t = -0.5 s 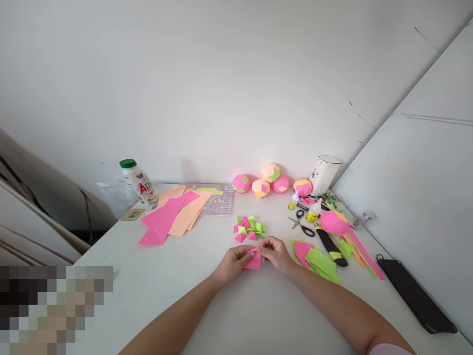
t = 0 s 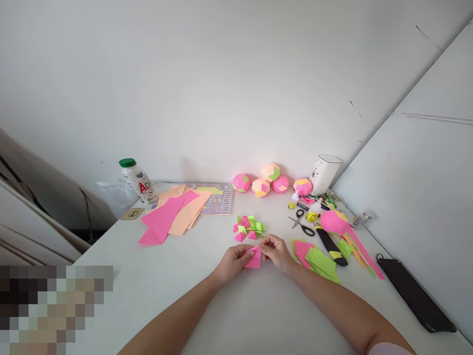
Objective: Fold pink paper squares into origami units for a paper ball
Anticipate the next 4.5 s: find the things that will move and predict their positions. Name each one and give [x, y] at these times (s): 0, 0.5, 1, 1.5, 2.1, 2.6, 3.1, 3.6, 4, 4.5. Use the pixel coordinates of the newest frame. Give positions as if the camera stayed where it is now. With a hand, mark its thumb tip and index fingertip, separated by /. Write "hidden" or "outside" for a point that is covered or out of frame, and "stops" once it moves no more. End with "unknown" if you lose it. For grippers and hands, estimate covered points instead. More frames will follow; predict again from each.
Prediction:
left hand: [255, 251]/[261, 253] [255, 250]/[260, 252] [254, 249]/[256, 249] [254, 250]/[256, 254] [253, 249]/[255, 254] [252, 247]/[256, 254] [249, 247]/[248, 255] [249, 250]/[248, 254] [250, 253]/[248, 256] [253, 253]/[251, 256]

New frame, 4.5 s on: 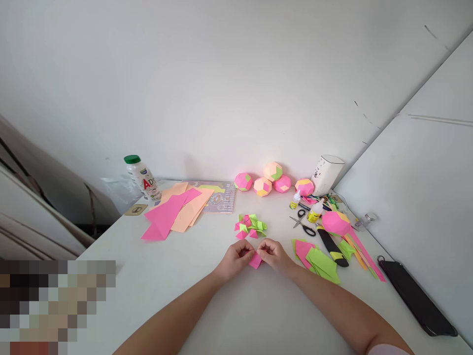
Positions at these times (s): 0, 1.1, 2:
left hand: [254, 251]/[252, 255] [254, 250]/[250, 254] [250, 242]/[250, 250]

